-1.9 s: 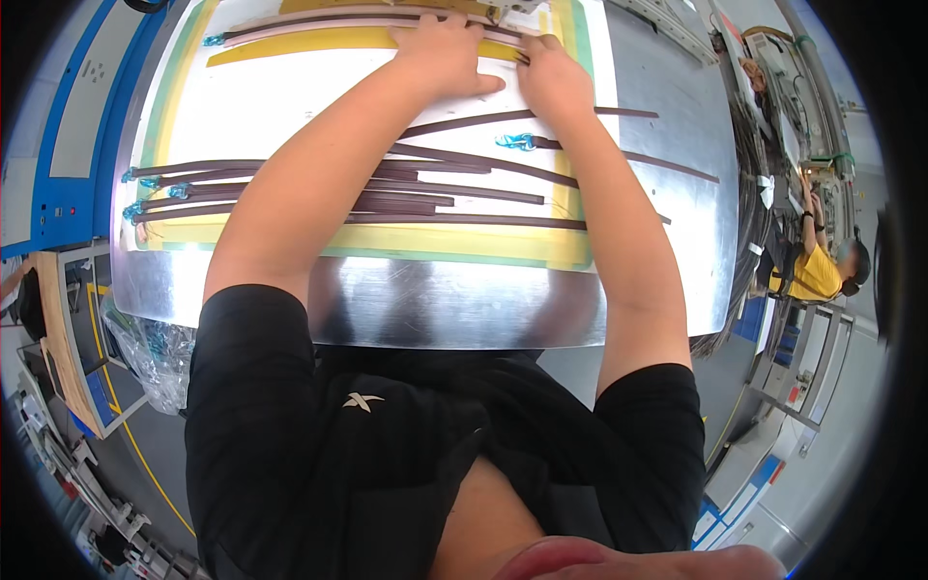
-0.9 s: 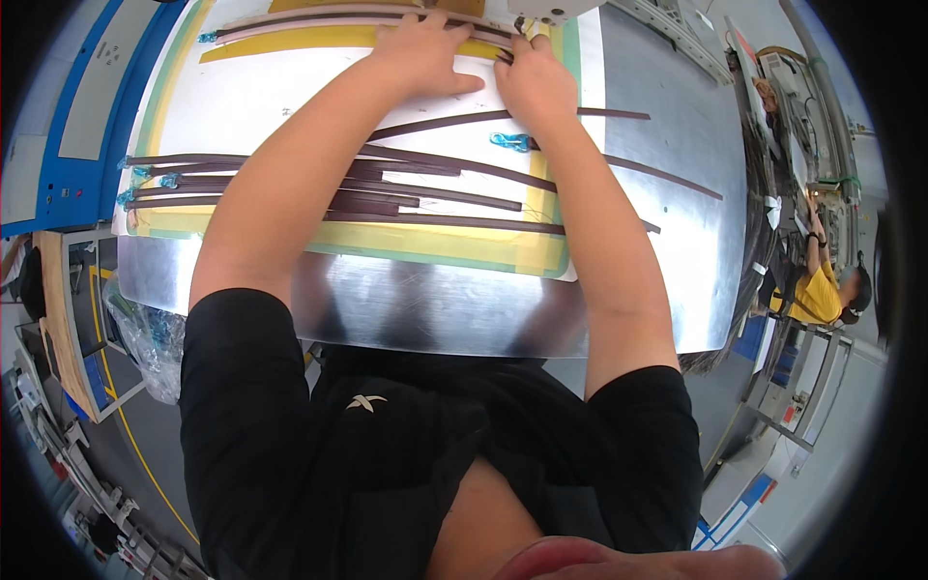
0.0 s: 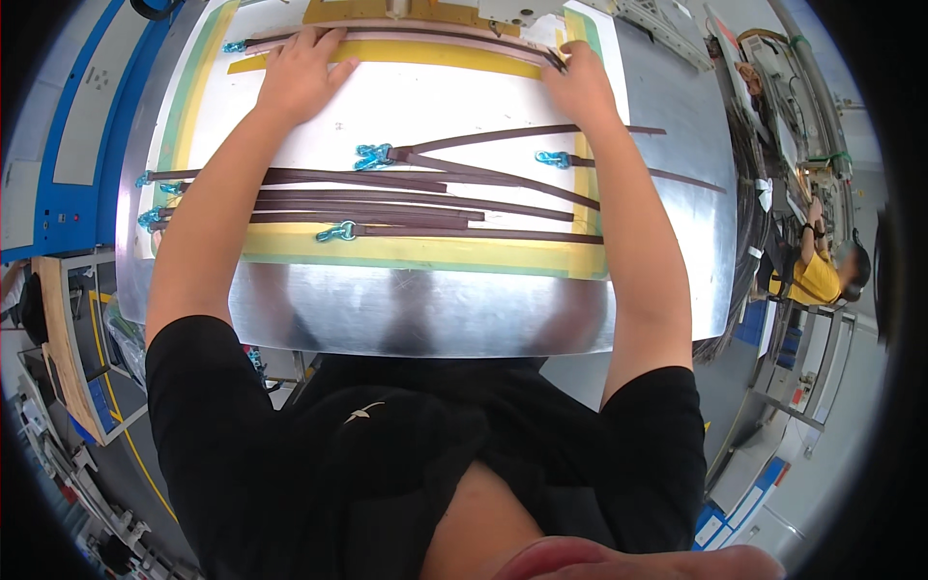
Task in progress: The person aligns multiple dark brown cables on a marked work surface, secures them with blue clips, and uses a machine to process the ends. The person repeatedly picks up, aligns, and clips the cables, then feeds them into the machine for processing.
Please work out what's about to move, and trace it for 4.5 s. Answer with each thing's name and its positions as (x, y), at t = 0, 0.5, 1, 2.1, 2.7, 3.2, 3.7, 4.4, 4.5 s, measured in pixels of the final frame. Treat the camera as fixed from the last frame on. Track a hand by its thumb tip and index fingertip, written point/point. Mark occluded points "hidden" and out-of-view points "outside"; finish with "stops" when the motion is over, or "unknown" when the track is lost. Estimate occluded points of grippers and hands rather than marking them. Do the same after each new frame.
white template board with yellow guides: (394, 133) (391, 133) (391, 132) (384, 134) (391, 127) (372, 123) stops
green and black thread snips: (557, 61) (548, 54) (604, 147) (469, 115) hidden hidden hidden hidden hidden
brown strap with blue clip: (650, 171) (650, 171) (616, 159) (571, 118) (559, 112) (517, 90) (502, 81) (407, 64) (404, 64)
brown strap with blue clip: (515, 133) (515, 133) (515, 133) (525, 114) (522, 106) (494, 83) (477, 72) (355, 60) (352, 60)
brown strap with blue clip: (519, 181) (519, 181) (519, 181) (519, 181) (514, 146) (518, 119) (533, 123) (403, 103) (401, 102)
brown strap with blue clip: (312, 174) (312, 174) (312, 174) (312, 174) (312, 174) (271, 119) (247, 167) (309, 133) (309, 133)
brown strap with blue clip: (297, 180) (297, 180) (297, 180) (297, 180) (297, 180) (264, 126) (237, 175) (287, 139) (287, 139)
left hand: (348, 59)/(337, 27) (347, 56)/(335, 25) (348, 55)/(337, 22) (355, 52)/(342, 22) (356, 62)/(343, 30) (289, 133)/(277, 114) (266, 177)/(260, 168) (336, 135)/(344, 98) (330, 112)/(335, 76)
right hand: (547, 64)/(566, 49) (544, 59)/(552, 47) (586, 168)/(587, 151) (457, 160)/(468, 112) (415, 140)/(432, 106) (389, 96)/(416, 70) (384, 75)/(417, 57) (445, 45)/(461, 48) (458, 49)/(474, 52)

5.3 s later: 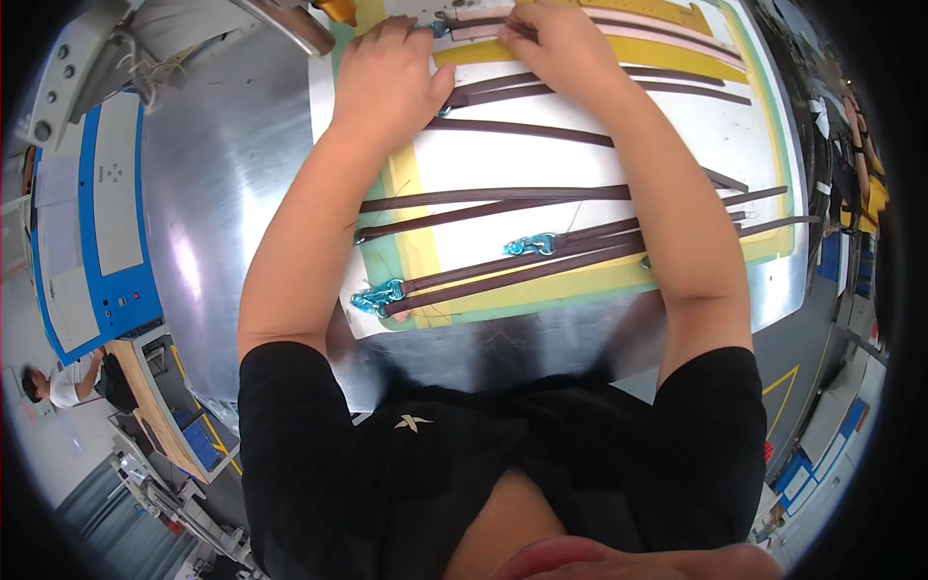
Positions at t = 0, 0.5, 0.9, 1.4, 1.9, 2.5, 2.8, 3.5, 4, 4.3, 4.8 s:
white template board with yellow guides: (573, 157) (564, 164) (569, 168) (567, 169) (564, 173) (556, 165) (548, 164) (528, 171) (529, 167) (530, 156) (533, 155)
brown strap with blue clip: (609, 23) hidden hidden hidden hidden (593, 28) (587, 28) (563, 24) (562, 23) (561, 20) (554, 28)
left hand: (445, 65)/(423, 29) (451, 66)/(433, 24) (453, 67)/(438, 27) (448, 66)/(445, 33) (438, 64)/(431, 29) (442, 67)/(434, 32) (442, 69)/(430, 34) (441, 69)/(426, 37) (472, 66)/(442, 36) (468, 78)/(436, 35) (468, 81)/(436, 37)
right hand: (507, 34)/(516, 30) (499, 33)/(504, 29) (499, 35)/(501, 30) (500, 37)/(502, 30) (502, 43)/(495, 31) (503, 47)/(485, 35) (504, 45)/(485, 34) (502, 42)/(484, 29) (512, 45)/(485, 30) (513, 44)/(485, 29) (572, 48)/(550, 29)

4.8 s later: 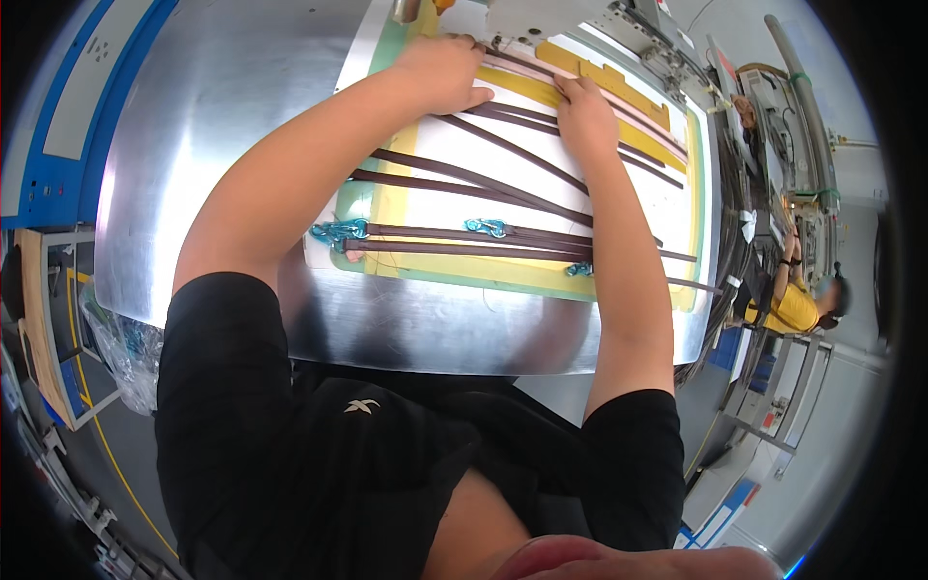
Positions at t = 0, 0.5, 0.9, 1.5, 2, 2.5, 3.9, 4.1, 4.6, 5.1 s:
white template board with yellow guides: (515, 159) (504, 163) (493, 156) (481, 160) (473, 157) (468, 156) (476, 160) (468, 158) (468, 159) (454, 164)
brown strap with blue clip: (568, 78) (574, 84) (567, 77) (567, 83) (565, 82) (564, 82) (545, 91) (620, 116) (623, 121) (545, 72)
left hand: (484, 90)/(475, 49) (487, 89)/(475, 53) (496, 91)/(480, 55) (499, 95)/(487, 55) (537, 110)/(523, 71) (552, 119)/(544, 76) (613, 147)/(596, 112) (613, 149)/(597, 115) (620, 155)/(605, 120) (606, 147)/(600, 106)
right hand: (568, 100)/(558, 80) (555, 96)/(544, 76) (552, 93)/(537, 72) (612, 117)/(595, 97) (604, 119)/(589, 97) (603, 119)/(585, 99) (650, 149)/(637, 128) (648, 147)/(634, 126) (647, 150)/(634, 127) (649, 152)/(641, 131)

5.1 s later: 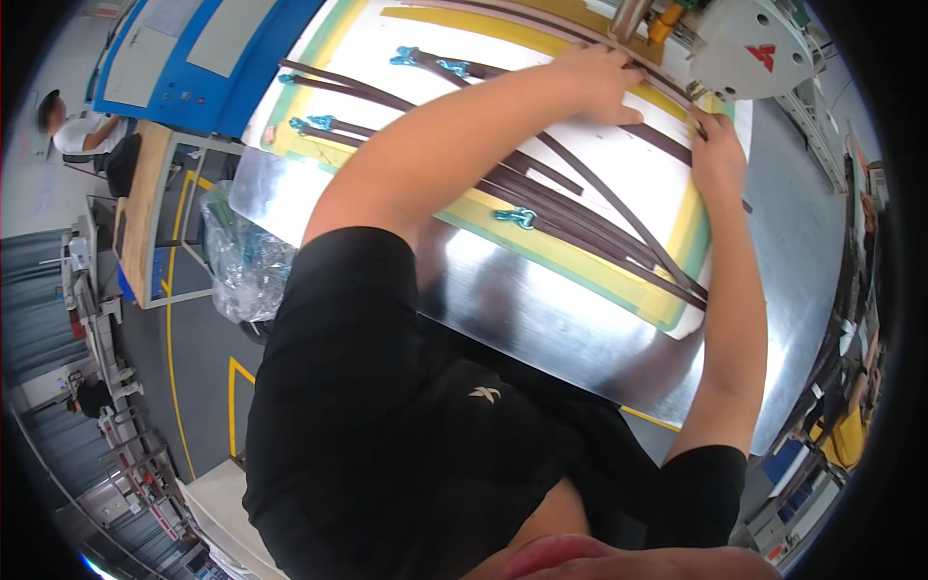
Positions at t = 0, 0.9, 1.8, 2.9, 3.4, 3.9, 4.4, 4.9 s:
brown strap with blue clip: (558, 29) (557, 25) (479, 135) (838, 213) (842, 224) (850, 235) (856, 247) (820, 193)
green and black thread snips: hidden (693, 126) (664, 100) (867, 312) (866, 318) (870, 332) (875, 345) (868, 304)
left hand: (633, 111)/(632, 68) outside/(382, 8) (307, 128)/(296, 152) (699, 164)/(719, 103) (684, 158)/(708, 98) (663, 153)/(697, 92) (653, 150)/(690, 96) (667, 132)/(692, 82)
right hand: (702, 132)/(693, 106) (691, 129)/(695, 121) (668, 110)/(669, 96) unknown

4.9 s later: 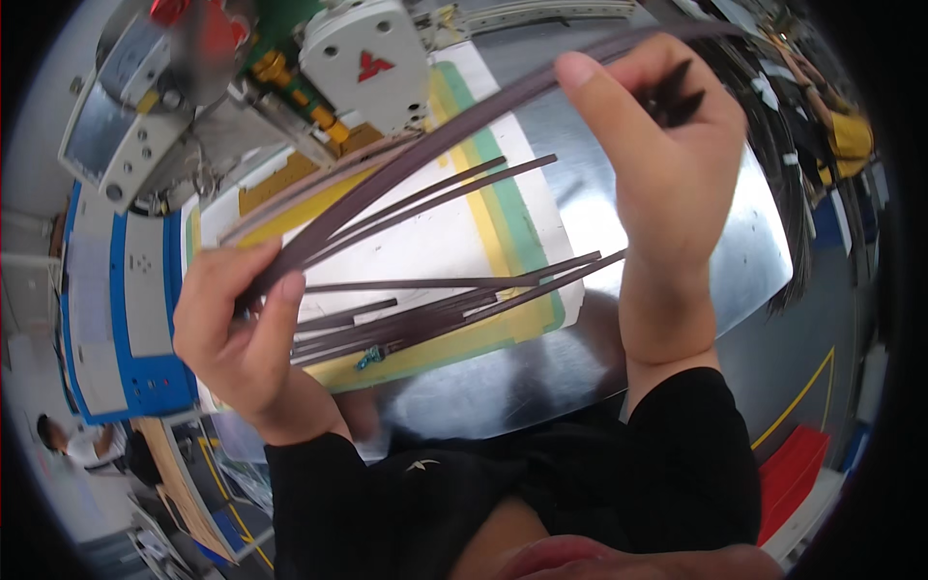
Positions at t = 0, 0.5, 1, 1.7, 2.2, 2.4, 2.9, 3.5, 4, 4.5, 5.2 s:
brown strap with blue clip: (442, 138) (367, 235) (458, 236) (533, 239) (534, 233) (528, 234) (535, 222) (539, 236) (543, 248) (547, 257) (568, 264)
green and black thread snips: (667, 101) (487, 228) (530, 173) (632, 125) (630, 142) (625, 142) (628, 147) (634, 125) (645, 116) (657, 110) hidden
left hand: (300, 282)/(270, 246) (326, 274)/(326, 248) (463, 306)/(445, 245) (477, 370)/(468, 366) unknown
right hand: (562, 75)/(594, 97) (443, 270)/(409, 232) (465, 148)/(445, 156) (592, 32)/(530, 48) (612, 12)/(541, 28) (594, 8)/(526, 31) (616, 3)/(542, 28) outside/(561, 10) (636, 9)/(570, 12) outside outside

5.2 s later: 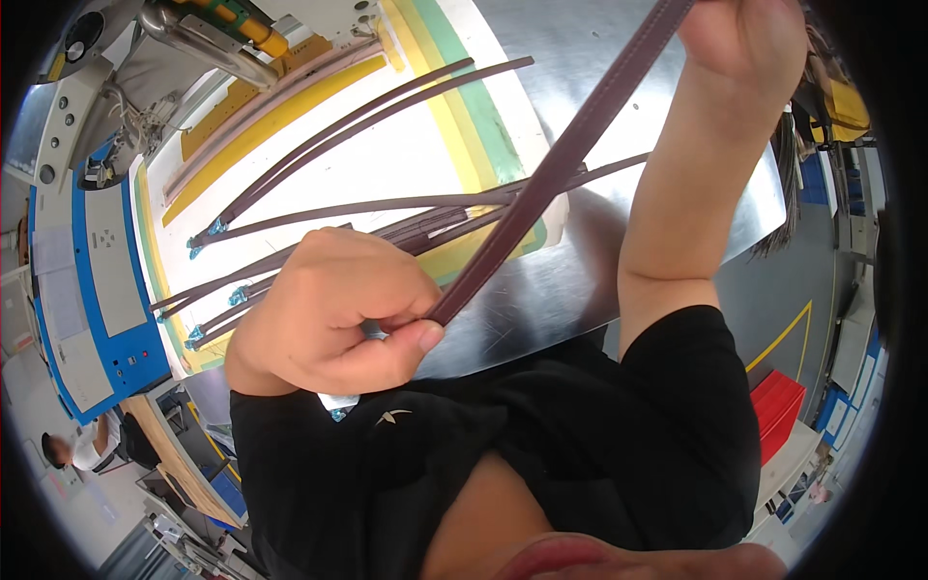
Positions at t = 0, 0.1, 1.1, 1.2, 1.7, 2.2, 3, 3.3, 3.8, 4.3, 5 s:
white template board with yellow guides: (331, 180) (331, 180) (331, 180) (331, 180) (331, 180) (331, 180) (331, 180) (331, 180) (309, 187) (313, 195) (344, 202)
brown strap with blue clip: (566, 157) (569, 164) (584, 170) (577, 174) (567, 168) (581, 173) (313, 228) (278, 246) (292, 206) (308, 235) (362, 237)
green and black thread snips: hidden hidden hidden hidden hidden hidden (407, 204) (577, 194) (554, 158) (545, 160) hidden
brown strap with blue clip: (355, 207) (355, 207) (355, 207) (355, 207) (355, 207) (355, 207) (355, 207) (355, 207) (355, 207) (355, 207) (403, 141)
left hand: (428, 334)/(402, 327) (431, 344)/(393, 331) (435, 355)/(387, 331) (427, 344)/(385, 324) (402, 333)/(387, 319) (407, 348)/(392, 323) (99, 249)/(122, 208) (101, 338)/(107, 321) (180, 317)/(178, 322) (246, 262)/(244, 265) (348, 271)/(337, 230)

